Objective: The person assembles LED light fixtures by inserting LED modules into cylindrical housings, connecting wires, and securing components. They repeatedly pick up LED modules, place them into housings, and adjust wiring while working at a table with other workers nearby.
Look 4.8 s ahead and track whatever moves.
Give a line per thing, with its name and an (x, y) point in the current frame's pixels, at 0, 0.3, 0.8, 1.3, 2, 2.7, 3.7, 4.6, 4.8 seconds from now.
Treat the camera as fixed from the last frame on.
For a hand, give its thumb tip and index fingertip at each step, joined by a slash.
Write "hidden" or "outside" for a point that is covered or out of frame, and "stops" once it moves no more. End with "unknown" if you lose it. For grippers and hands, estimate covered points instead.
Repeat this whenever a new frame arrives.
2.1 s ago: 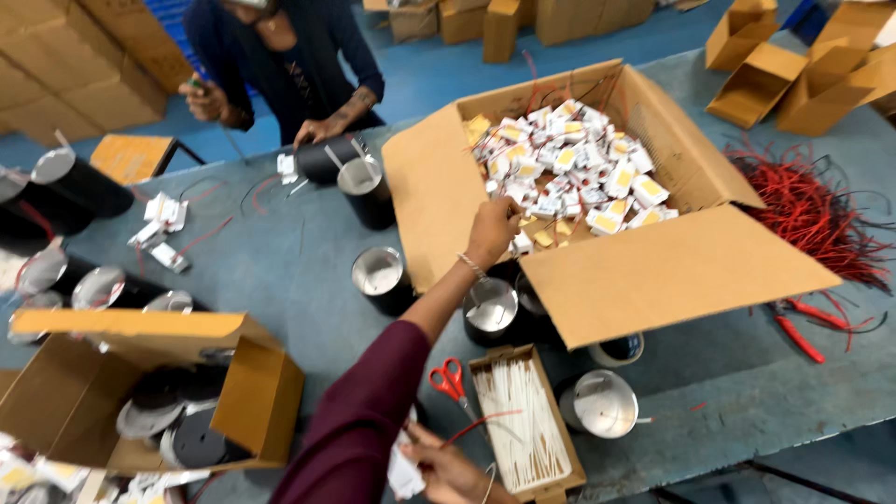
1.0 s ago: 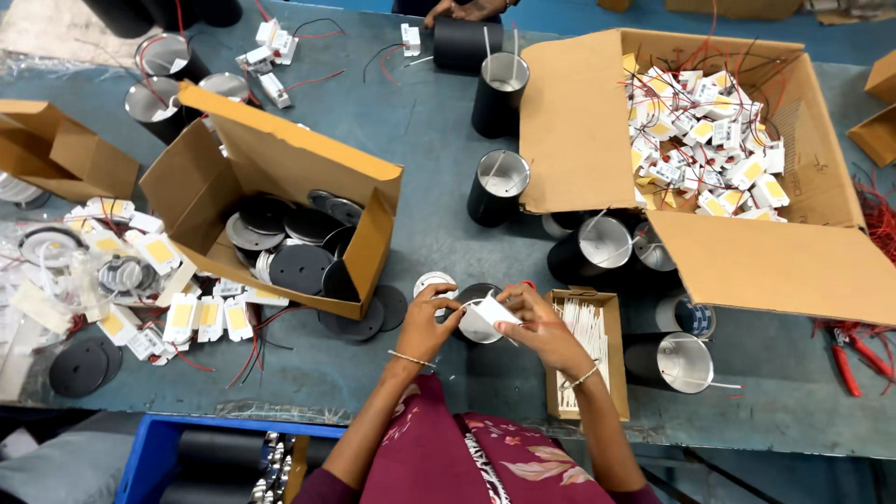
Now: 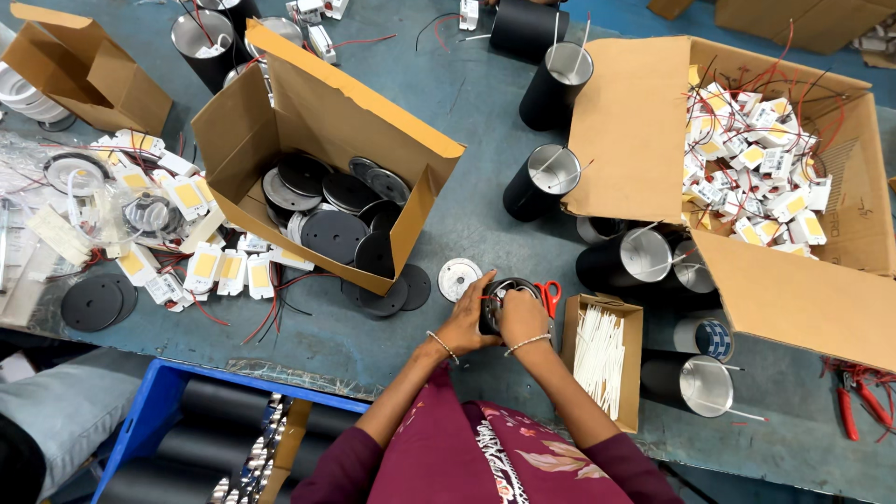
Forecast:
black cylindrical housing: (504, 305) (503, 306) (458, 341) (301, 343) (294, 328) (295, 336) stops
white LED driver module with wires: (500, 294) (485, 309) (454, 340) (299, 336) (290, 323) (296, 335) stops
black cylindrical housing: (540, 182) (540, 182) (540, 182) (540, 182) (540, 182) (540, 182) (434, 344) (423, 335) (423, 335)
white LED driver module with wires: hidden hidden hidden hidden hidden (808, 181) (510, 317) stops
left hand: (503, 344)/(491, 272) (503, 339)/(495, 276) (456, 370)/(439, 307) (334, 355)/(274, 342) (341, 332)/(311, 321) (532, 219)/(489, 167) (445, 373)/(451, 306) (493, 365)/(498, 346) (501, 359)/(500, 351)
right hand: (499, 311)/(510, 307) (499, 298)/(503, 299) (492, 358)/(484, 347) (682, 270)/(681, 263) (746, 229)/(760, 211) (788, 198)/(811, 195) (513, 337)/(531, 316) (511, 354)/(511, 349) (518, 335)/(516, 332)

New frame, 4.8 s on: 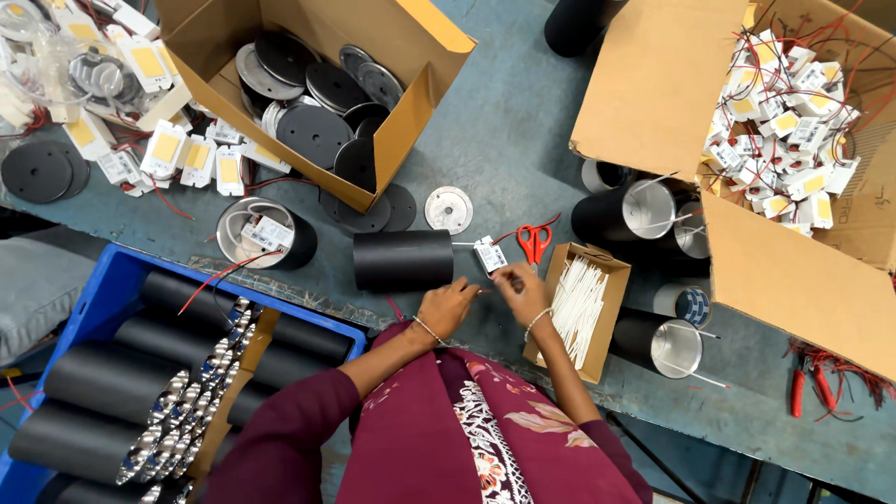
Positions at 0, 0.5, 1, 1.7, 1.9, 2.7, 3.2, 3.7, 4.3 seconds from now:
white LED driver module with wires: (490, 255) (488, 258) (488, 257) (487, 260) (487, 260) (486, 260) (476, 263) stops
left hand: (474, 298)/(475, 290) (474, 287)/(476, 278) (469, 281)/(468, 277) (473, 279)/(467, 279) (473, 281)/(468, 279) (473, 282)/(470, 278) (469, 283)/(457, 250) (461, 284)/(455, 281) (457, 297)/(456, 284)
right hand: (496, 277)/(495, 274) (490, 264)/(494, 246) (485, 277)/(497, 248) (483, 279)/(496, 249) (484, 279)/(496, 249) (484, 279)/(496, 252) (471, 255)/(472, 249) (468, 283)/(471, 278) (483, 281)/(486, 276)

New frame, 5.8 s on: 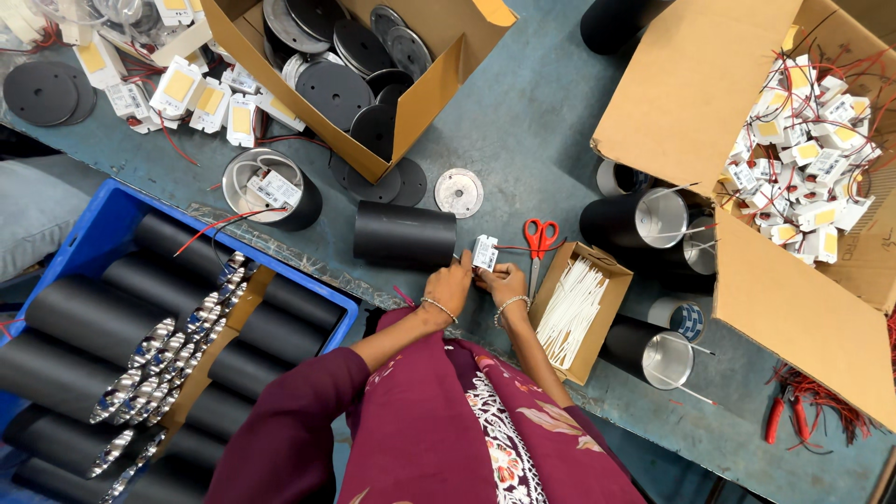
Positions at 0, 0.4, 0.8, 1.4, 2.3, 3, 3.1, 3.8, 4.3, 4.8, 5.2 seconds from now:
right hand: (483, 269)/(487, 268) (482, 268)/(488, 268) (482, 267)/(488, 268) (481, 268)/(488, 269) (485, 276)/(486, 272) (486, 276)/(486, 274) (486, 276)/(486, 275) (479, 275)/(480, 274) (484, 266)/(493, 242) (482, 277)/(495, 249) (478, 276)/(494, 252)

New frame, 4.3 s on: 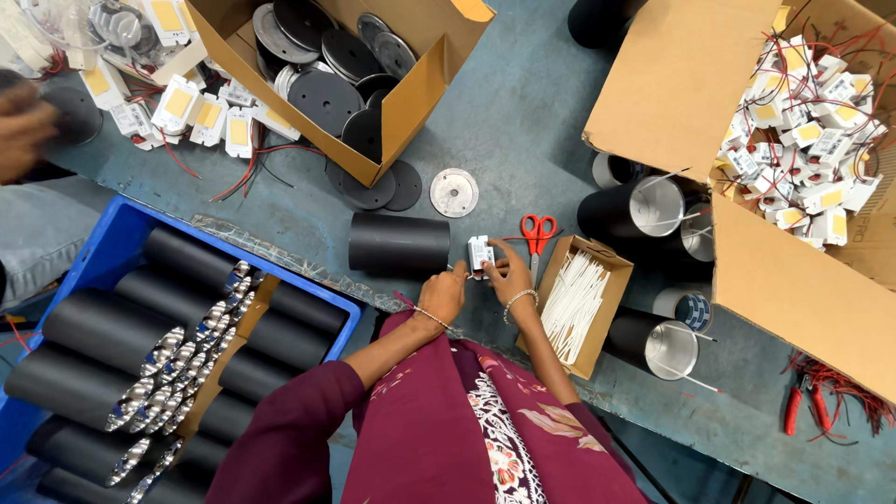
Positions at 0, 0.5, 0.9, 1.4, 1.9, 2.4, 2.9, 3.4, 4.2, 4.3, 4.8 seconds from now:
black cylindrical housing: (399, 244) (399, 244) (399, 244) (399, 244) (399, 244) (399, 244) (412, 259) (455, 251) (482, 216) stops
white LED driver module with wires: (480, 253) (480, 256) (480, 257) (479, 258) (480, 257) (482, 262) (480, 266) (522, 230) (506, 271) stops
left hand: (465, 275)/(458, 275) (462, 277)/(460, 274) (462, 279)/(460, 274) (463, 279)/(460, 276) (470, 277)/(464, 280) (466, 282)/(464, 275) (437, 229)/(420, 196) (444, 292)/(454, 216) (473, 255)/(474, 245) (476, 256)/(478, 234) (493, 256)/(496, 244)
right hand: (482, 266)/(490, 241) (481, 277)/(493, 248) (477, 276)/(491, 251) (477, 278)/(492, 251) (477, 277)/(493, 250) (477, 270)/(494, 259) (472, 270)/(510, 271) (515, 247)/(516, 241) (528, 254)/(502, 234) (527, 252)/(503, 234) (522, 250)/(505, 231)

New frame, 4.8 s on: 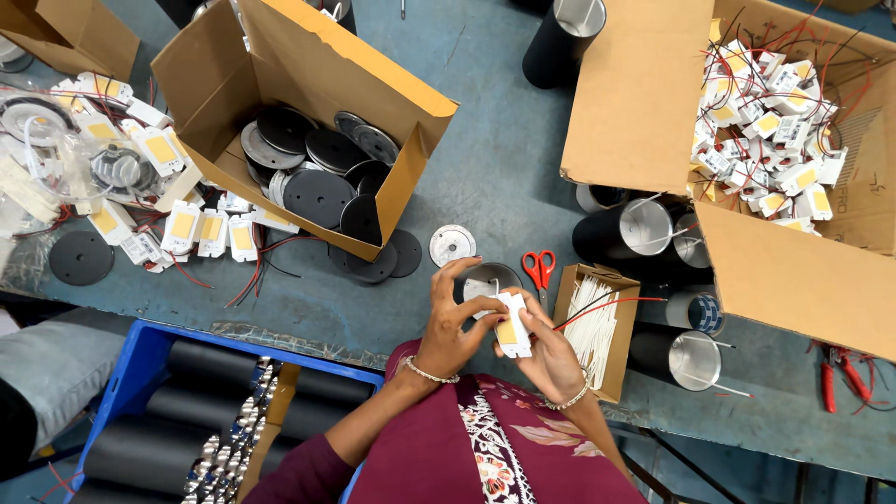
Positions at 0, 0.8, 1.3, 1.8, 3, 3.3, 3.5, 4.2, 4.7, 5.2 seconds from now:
black cylindrical housing: (484, 290) (484, 290) (484, 290) (484, 290) (484, 290) (470, 308) (392, 318) (294, 281) stops
white LED driver module with wires: (511, 325) (519, 310) (505, 314) (476, 290) (486, 293) (471, 305) (397, 313) (296, 282) stops
yellow adhesive backing paper: (505, 330) (464, 321) (464, 311) hidden (426, 286) (371, 283) (292, 295) (396, 326) hidden hidden
left hand: (500, 321)/(500, 310) (458, 311)/(466, 301) (461, 315)/(475, 301) (456, 310)/(464, 298) (418, 282)/(425, 278) (361, 281)/(370, 273) (283, 290)/(284, 275) (378, 326)/(375, 317) (530, 324)/(525, 301) (464, 370)/(453, 353)
right hand: (526, 308)/(506, 291) (534, 295)/(513, 277) (509, 326)/(503, 301) (484, 316)/(488, 293) (495, 307)/(504, 277) (494, 310)/(492, 282) (424, 316)/(413, 288) (415, 323)/(403, 308) (772, 184)/(773, 178) (692, 231)/(688, 224)

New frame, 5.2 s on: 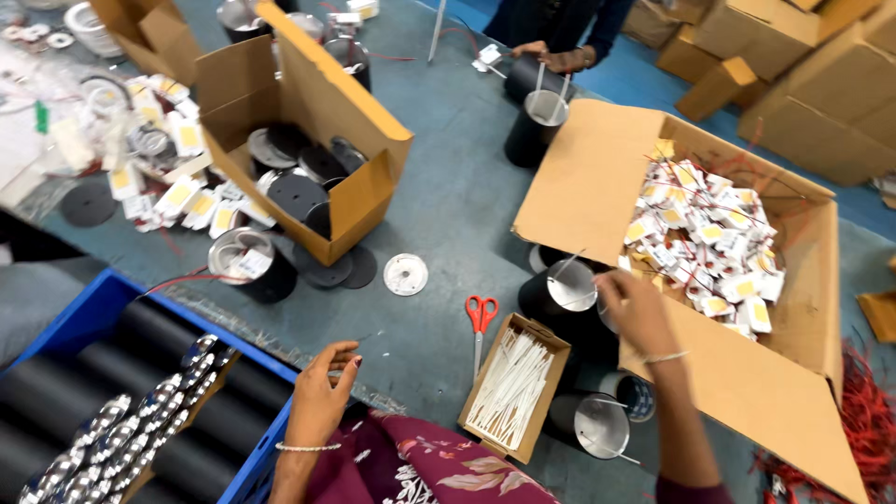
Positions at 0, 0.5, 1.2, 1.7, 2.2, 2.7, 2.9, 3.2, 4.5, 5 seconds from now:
black cylindrical housing: (559, 291) (543, 282) (375, 317) (368, 320) (361, 310) stops
white LED driver module with wires: hidden hidden hidden hidden hidden hidden hidden hidden (731, 195) (496, 324)
left hand: (358, 361)/(355, 346) (379, 358)/(372, 345) (345, 322)/(340, 325) (336, 319)/(331, 321) (321, 320)/(300, 313) (427, 341)/(431, 338) (425, 341)/(426, 343) (426, 352)/(423, 353) (429, 346)/(427, 343) (429, 346)/(427, 345)
right hand: (600, 287)/(602, 283) (543, 300)/(551, 290) (407, 335)/(400, 323) (430, 344)/(426, 340) (430, 339)/(428, 343) (438, 340)/(436, 344) (435, 344)/(435, 346) (464, 382)/(459, 356) (722, 231)/(733, 213) (512, 339)/(503, 311)

